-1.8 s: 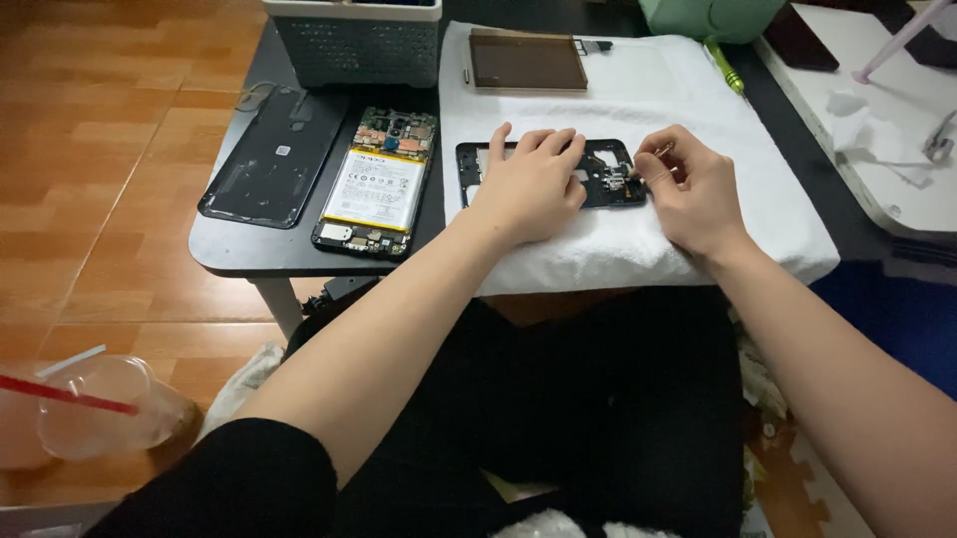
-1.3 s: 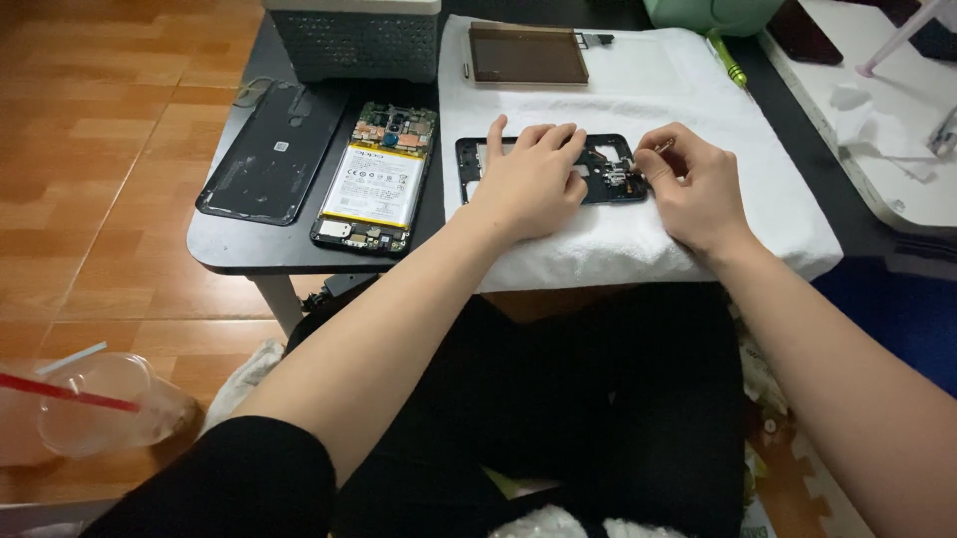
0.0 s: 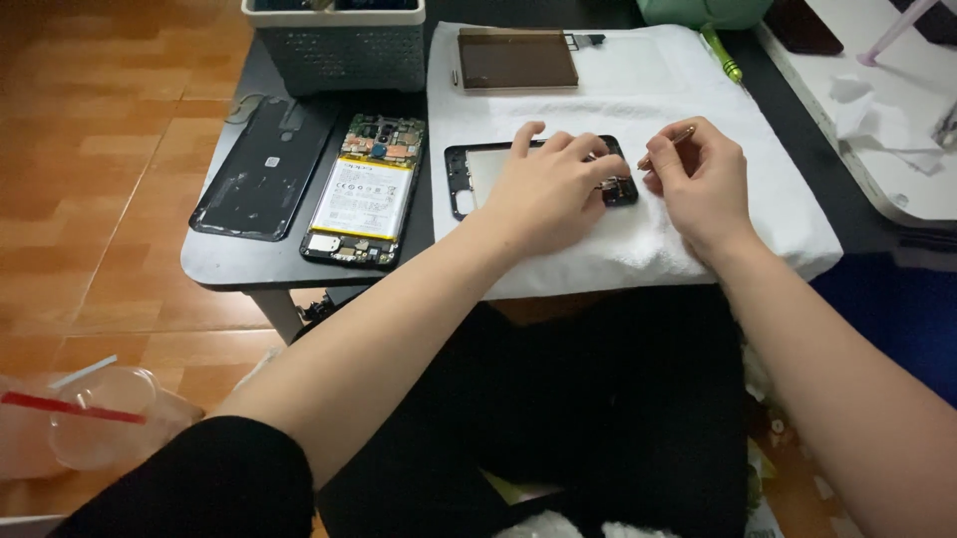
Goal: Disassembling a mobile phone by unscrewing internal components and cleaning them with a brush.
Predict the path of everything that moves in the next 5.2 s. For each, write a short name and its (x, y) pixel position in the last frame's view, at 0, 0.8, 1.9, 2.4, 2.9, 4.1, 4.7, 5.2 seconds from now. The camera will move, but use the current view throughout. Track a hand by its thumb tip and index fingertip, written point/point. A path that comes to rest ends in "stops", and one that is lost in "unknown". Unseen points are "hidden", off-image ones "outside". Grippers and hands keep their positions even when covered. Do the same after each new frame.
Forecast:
left hand: (592, 196)/(618, 176) (621, 185)/(619, 184) (620, 184)/(625, 184) (608, 186)/(619, 166) (607, 186)/(628, 180) (612, 179)/(618, 164) (615, 171)/(618, 157) (609, 167)/(607, 168)

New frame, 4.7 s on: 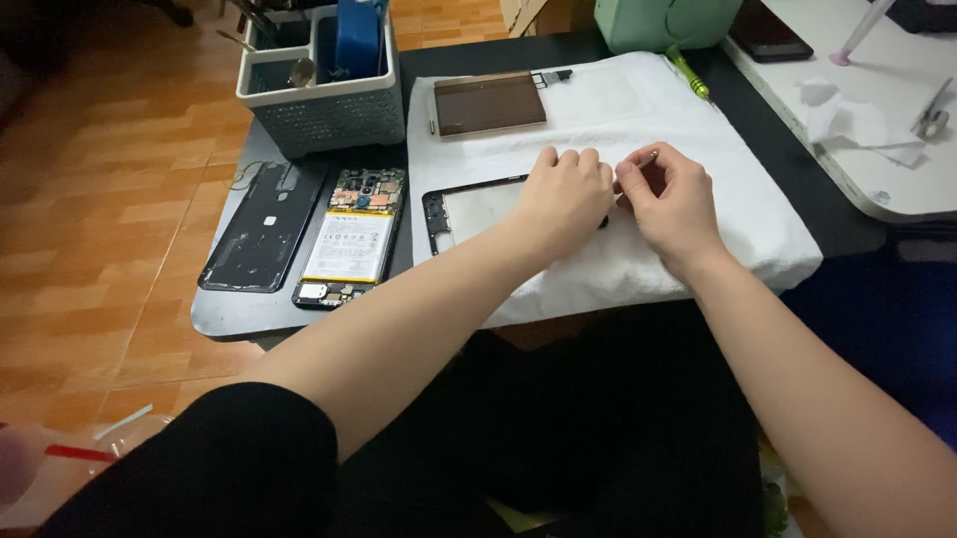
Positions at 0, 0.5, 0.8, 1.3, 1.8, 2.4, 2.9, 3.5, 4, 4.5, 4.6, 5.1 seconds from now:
small silver screwdriver: (637, 170) (637, 166) (637, 167) (637, 166) (659, 155) (627, 155) (619, 149) (628, 154) (632, 157) (631, 158) (633, 159) (621, 174)
left hand: (587, 195)/(589, 182) (578, 193)/(578, 194) (583, 206)/(588, 203) (587, 205)/(589, 198) (581, 182)/(575, 177) (576, 166)/(565, 151) (572, 179)/(585, 156) (578, 171)/(590, 149) (587, 164)/(581, 148) (598, 172)/(578, 139) (603, 175)/(573, 140) (571, 188)/(553, 159)
right hand: (623, 162)/(621, 173) (620, 161)/(621, 173) (620, 161)/(620, 173) (621, 161)/(619, 173) (641, 139)/(642, 151) (627, 132)/(619, 154) (600, 137)/(596, 152) (621, 131)/(611, 152) (626, 131)/(621, 158) (625, 133)/(623, 161) (628, 135)/(628, 161) (599, 158)/(608, 180)

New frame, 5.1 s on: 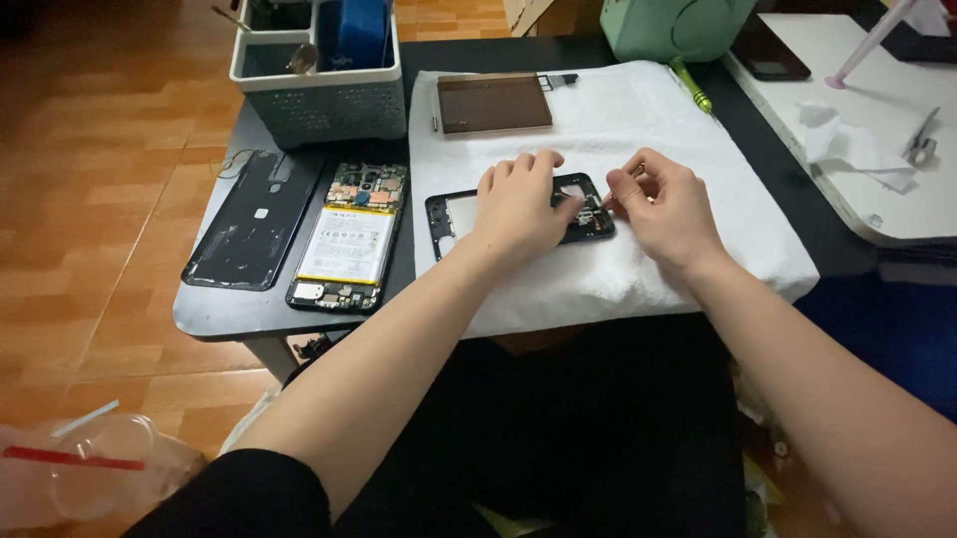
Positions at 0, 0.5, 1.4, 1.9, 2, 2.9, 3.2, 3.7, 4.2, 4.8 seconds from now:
black phone midframe: (520, 218) (545, 273) (574, 272) (574, 271) (573, 274) (573, 273) (572, 271) (572, 272) (542, 245) (522, 242)
small silver screwdriver: (627, 185) (618, 188) (614, 177) (613, 176) (612, 180) (612, 178) (616, 176) (611, 179) (618, 157) (599, 178)
left hand: (575, 196)/(557, 166) (594, 216)/(558, 190) (566, 192)/(560, 187) (568, 196)/(563, 191) (563, 195)/(560, 192) (563, 193)/(558, 192) (564, 190)/(559, 189) (563, 191)/(557, 189) (584, 185)/(577, 181) (569, 196)/(542, 168)
right hand: (606, 168)/(614, 190) (599, 171)/(606, 193) (608, 154)/(604, 175) (601, 160)/(600, 177) (602, 161)/(600, 177) (598, 158)/(598, 177) (604, 157)/(602, 177) (597, 159)/(599, 180) (592, 151)/(611, 165) (580, 167)/(604, 192)

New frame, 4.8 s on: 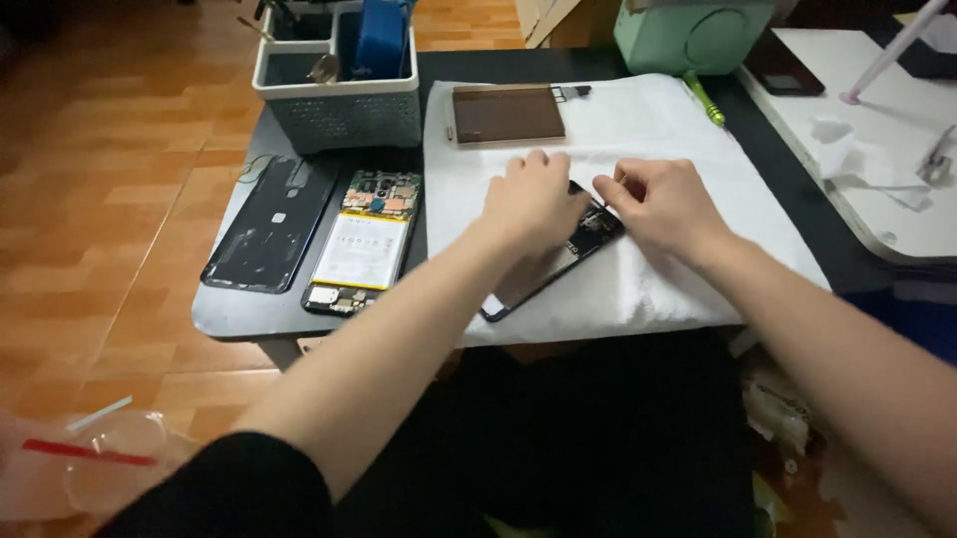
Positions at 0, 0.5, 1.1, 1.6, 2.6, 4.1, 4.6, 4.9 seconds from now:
small silver screwdriver: (616, 190) (602, 194) (601, 190) (605, 189) (605, 198) (756, 158) (748, 201) (748, 201)
left hand: (586, 207)/(559, 178) (586, 236)/(555, 185) (585, 236)/(556, 184) (585, 236)/(557, 183) (585, 237)/(557, 185) (540, 205)/(525, 194) (405, 188)/(359, 169) (404, 231)/(342, 224)
right hand: (598, 178)/(621, 204) (594, 179)/(626, 195) (595, 192)/(605, 192) (586, 191)/(621, 192) (601, 190)/(620, 195) (726, 156)/(732, 166) (626, 207)/(625, 220) (618, 217)/(621, 228)

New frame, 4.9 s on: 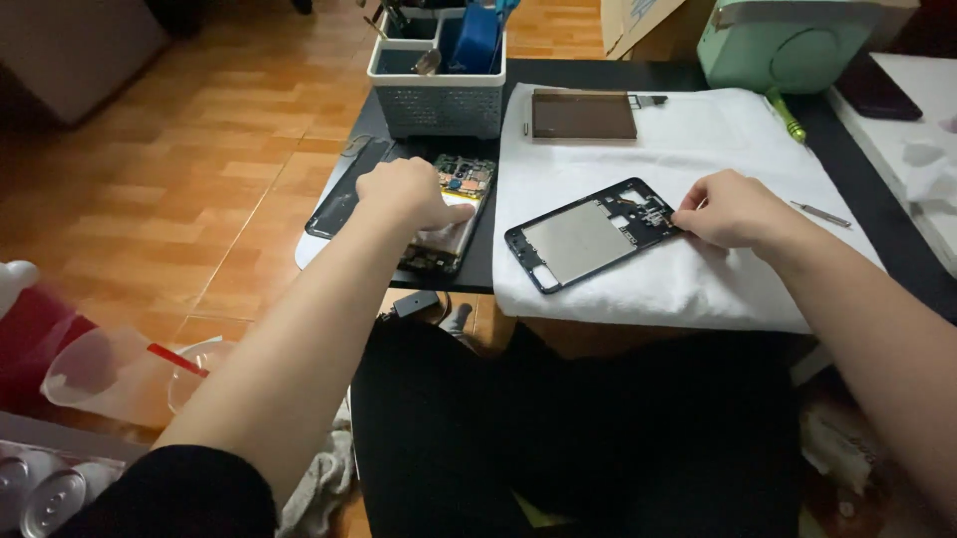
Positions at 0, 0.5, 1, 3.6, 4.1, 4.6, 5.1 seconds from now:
black phone midframe: (592, 235) (586, 224) (576, 250) (716, 228) (718, 225) (716, 241) (715, 243)
phone body with exposed battery: (447, 214) (449, 217) (447, 222) (552, 206) stops
pink and white toothbrush: outside outside outside hidden hidden outside (788, 317)
left hand: (477, 209)/(423, 199) (474, 216)/(428, 197) (481, 222)/(425, 193) (712, 274)/(684, 199) (714, 273)/(685, 199) (714, 288)/(688, 203) (711, 289)/(672, 186)
right hand: (682, 217)/(684, 229) (675, 198)/(662, 189) (652, 202)/(639, 196) unknown

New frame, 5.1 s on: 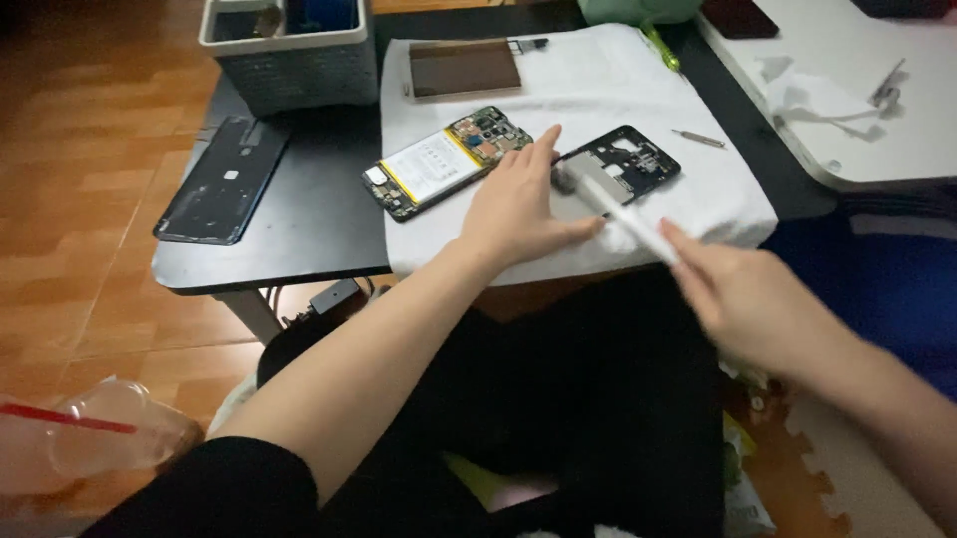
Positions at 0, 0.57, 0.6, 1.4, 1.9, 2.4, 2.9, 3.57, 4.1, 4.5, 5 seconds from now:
pink and white toothbrush: (650, 236) (629, 227) (626, 227) (699, 186) (671, 214) (687, 239) (665, 257) (651, 216) (614, 225) (588, 232) (602, 222)
left hand: (601, 226)/(552, 131) (601, 230)/(556, 139) (601, 229)/(556, 138) (598, 231)/(558, 149) (598, 229)/(557, 149) (598, 229)/(557, 150) (598, 231)/(556, 152) (597, 231)/(555, 155) (556, 258)/(521, 156) stops
right hand: (680, 275)/(663, 220) (681, 264)/(646, 211) (679, 266)/(643, 212) (718, 235)/(697, 190) (735, 263)/(701, 203) (746, 291)/(707, 225) (721, 317)/(682, 245) (680, 276)/(648, 218) (654, 280)/(619, 217) (644, 276)/(604, 232) (660, 253)/(618, 219)

